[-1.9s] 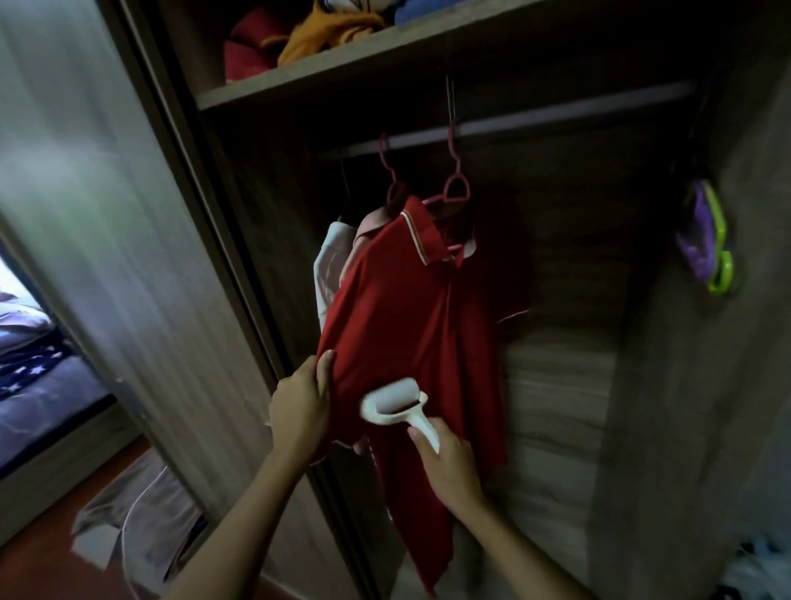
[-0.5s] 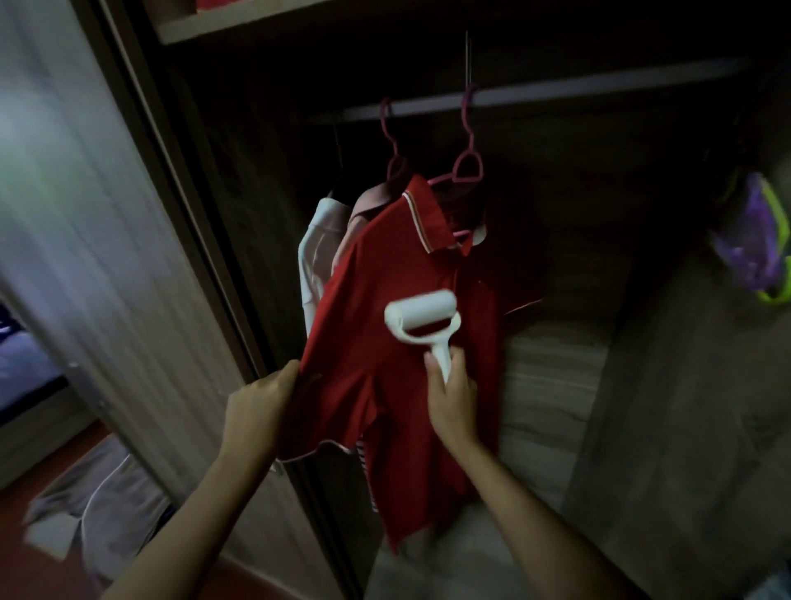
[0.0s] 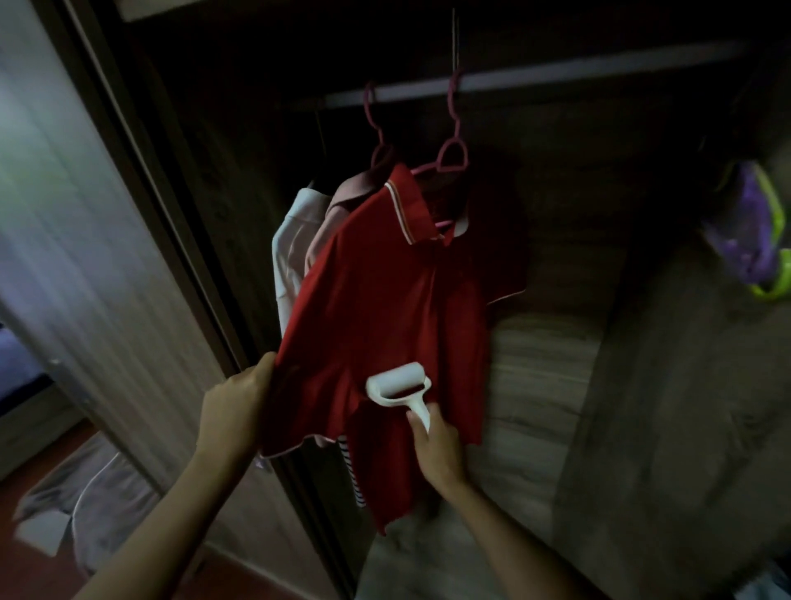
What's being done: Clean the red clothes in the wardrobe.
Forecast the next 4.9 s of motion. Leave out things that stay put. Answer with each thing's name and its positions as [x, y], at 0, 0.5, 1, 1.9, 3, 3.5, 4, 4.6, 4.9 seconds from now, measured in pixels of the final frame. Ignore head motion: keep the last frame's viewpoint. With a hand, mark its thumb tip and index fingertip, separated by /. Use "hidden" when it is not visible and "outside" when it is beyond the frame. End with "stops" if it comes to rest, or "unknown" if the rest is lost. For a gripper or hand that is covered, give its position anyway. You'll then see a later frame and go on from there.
white lint roller: [399, 387] [392, 403] [429, 315] [410, 353] [444, 299] [455, 315] [460, 298] [467, 278] [486, 243]
red polo shirt with white trim: [389, 328] [392, 328] [393, 336] [402, 317] [395, 312] [398, 322] [401, 331] [408, 336] [419, 336]
left hand: [281, 393]/[277, 373] [283, 371]/[272, 367] [323, 407]/[306, 354] [320, 428]/[317, 331] [303, 415]/[313, 337] unknown
right hand: [412, 413]/[417, 418] [406, 426]/[409, 436] [443, 341]/[441, 352] [422, 381]/[428, 391] [454, 332]/[453, 339] [466, 336]/[463, 349] [470, 315]/[467, 329] [480, 295]/[477, 310] [497, 266]/[493, 281]

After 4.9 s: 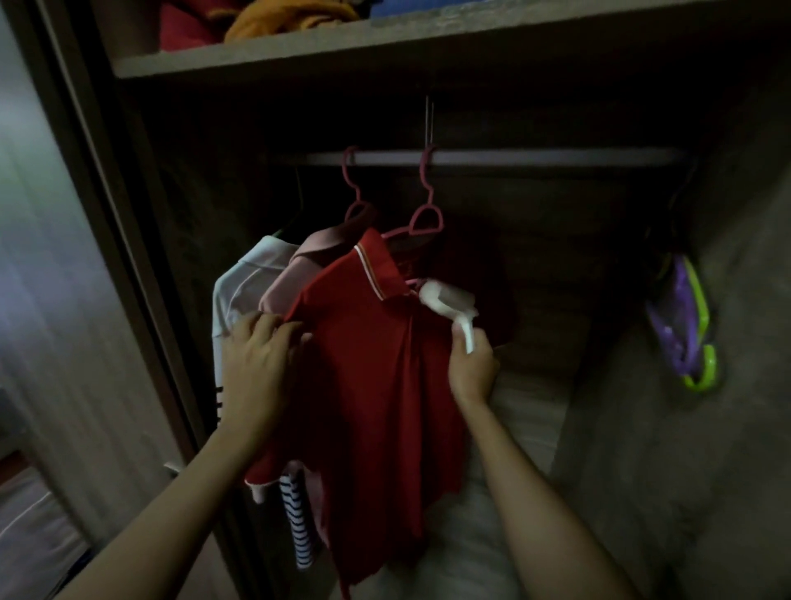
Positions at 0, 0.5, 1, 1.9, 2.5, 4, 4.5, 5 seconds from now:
white lint roller: [450, 304] [480, 291] [447, 360] [396, 430] [391, 440] outside hidden hidden
red polo shirt with white trim: [371, 396] [367, 387] [366, 389] [375, 375] [379, 376] [394, 419] stops
left hand: [300, 338]/[295, 332] [275, 366]/[294, 316] [279, 373]/[295, 321] [286, 366]/[297, 322] [295, 374]/[308, 328] outside unknown
right hand: [459, 327]/[454, 342] [484, 313]/[477, 319] [455, 384]/[447, 391] [407, 445]/[403, 454] [405, 465]/[400, 458] outside unknown

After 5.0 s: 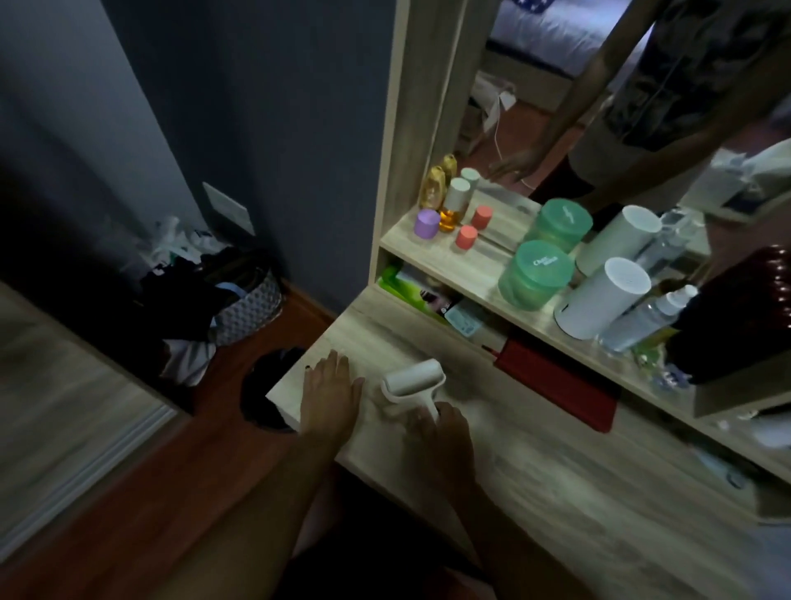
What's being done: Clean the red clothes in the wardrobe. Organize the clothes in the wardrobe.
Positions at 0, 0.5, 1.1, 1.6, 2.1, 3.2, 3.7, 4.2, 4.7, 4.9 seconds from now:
left hand: [358, 378]/[339, 366] [329, 379]/[308, 367] outside unknown
right hand: [422, 407]/[428, 417] [421, 400]/[447, 387] outside unknown

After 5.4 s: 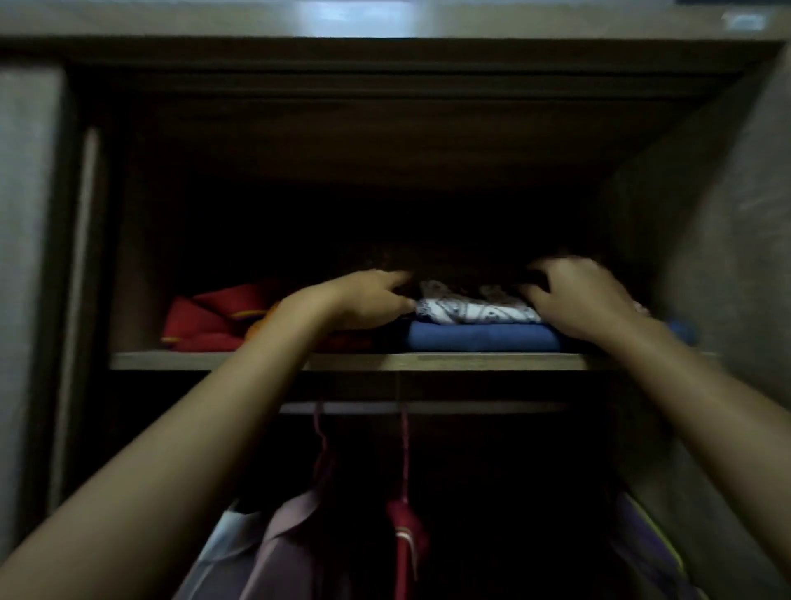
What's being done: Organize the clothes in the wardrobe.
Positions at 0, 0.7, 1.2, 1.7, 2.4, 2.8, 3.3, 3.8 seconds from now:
black and white patterned garment: [494, 306] [545, 318] stops
orange T-shirt: [260, 324] [338, 296] [376, 246] [349, 306] [433, 429] [426, 557] outside outside
left hand: [418, 299]/[407, 267] [360, 295]/[345, 253] [394, 291]/[354, 203] [332, 345]/[331, 307] [298, 343]/[295, 304] outside/[443, 504] outside outside
right hand: [520, 282]/[528, 273] [354, 305]/[355, 278] [386, 242]/[404, 179] [344, 336]/[350, 278] [490, 476]/[491, 400] outside/[450, 564] outside outside

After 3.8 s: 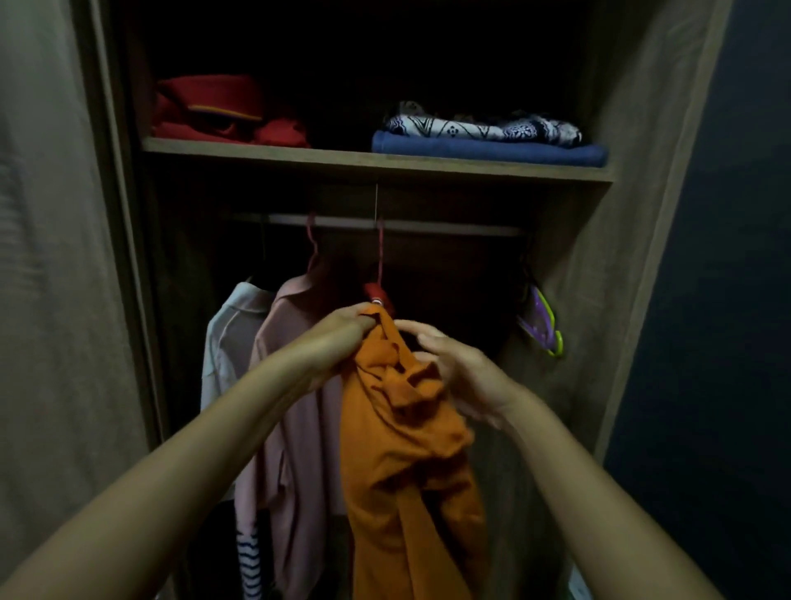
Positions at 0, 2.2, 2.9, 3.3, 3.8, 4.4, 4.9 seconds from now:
orange T-shirt: [405, 452] hidden [365, 427] [378, 419] [400, 448] [373, 515] [379, 516]
purple plastic hanger: [538, 319] hidden [517, 295] [500, 282] [465, 354] [498, 372] [434, 366]

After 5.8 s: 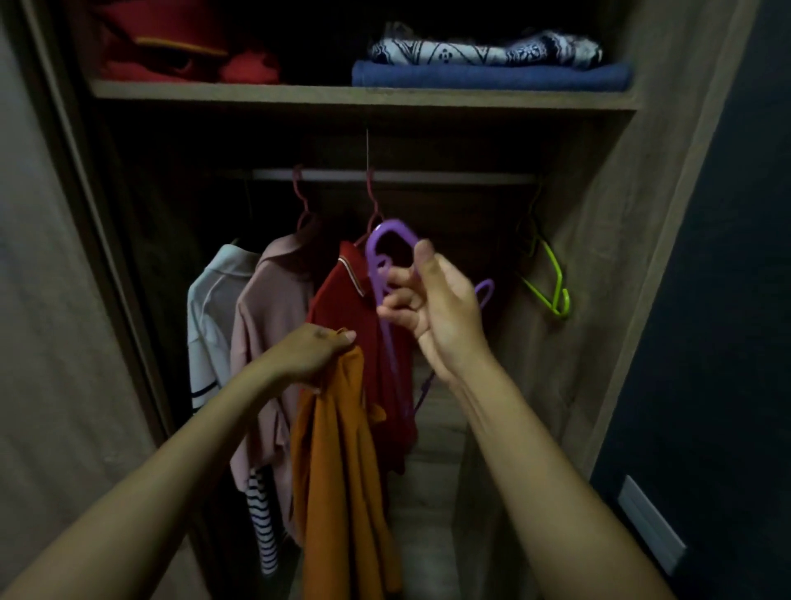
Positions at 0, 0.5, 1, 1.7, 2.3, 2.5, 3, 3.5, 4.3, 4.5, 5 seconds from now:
orange T-shirt: [341, 476] [344, 478] [376, 464] [389, 446] [381, 452] [375, 442] [381, 456] [386, 445] [431, 422] [423, 397] [421, 350]
purple plastic hanger: [408, 309] [393, 326] [418, 365] [430, 347] [420, 332] [409, 332] [397, 331] [409, 321] [437, 295] [423, 269] [423, 184]
left hand: [356, 332]/[337, 355] [355, 344]/[350, 369] [331, 326]/[329, 359] [323, 306]/[322, 337] [349, 346]/[350, 361] [325, 335]/[336, 349] [366, 321]/[350, 336] [359, 358]/[348, 380] [400, 340]/[401, 301] [357, 296]/[353, 244] [355, 318]/[375, 256]
right hand: [420, 243]/[405, 263] [416, 270]/[400, 292] [357, 356]/[377, 364] [353, 343]/[375, 353] [360, 366]/[362, 315] [444, 321]/[456, 304] [388, 309]/[381, 314] [404, 297]/[410, 289] [446, 341]/[437, 344] [439, 305]/[439, 298] [434, 220]/[431, 212]

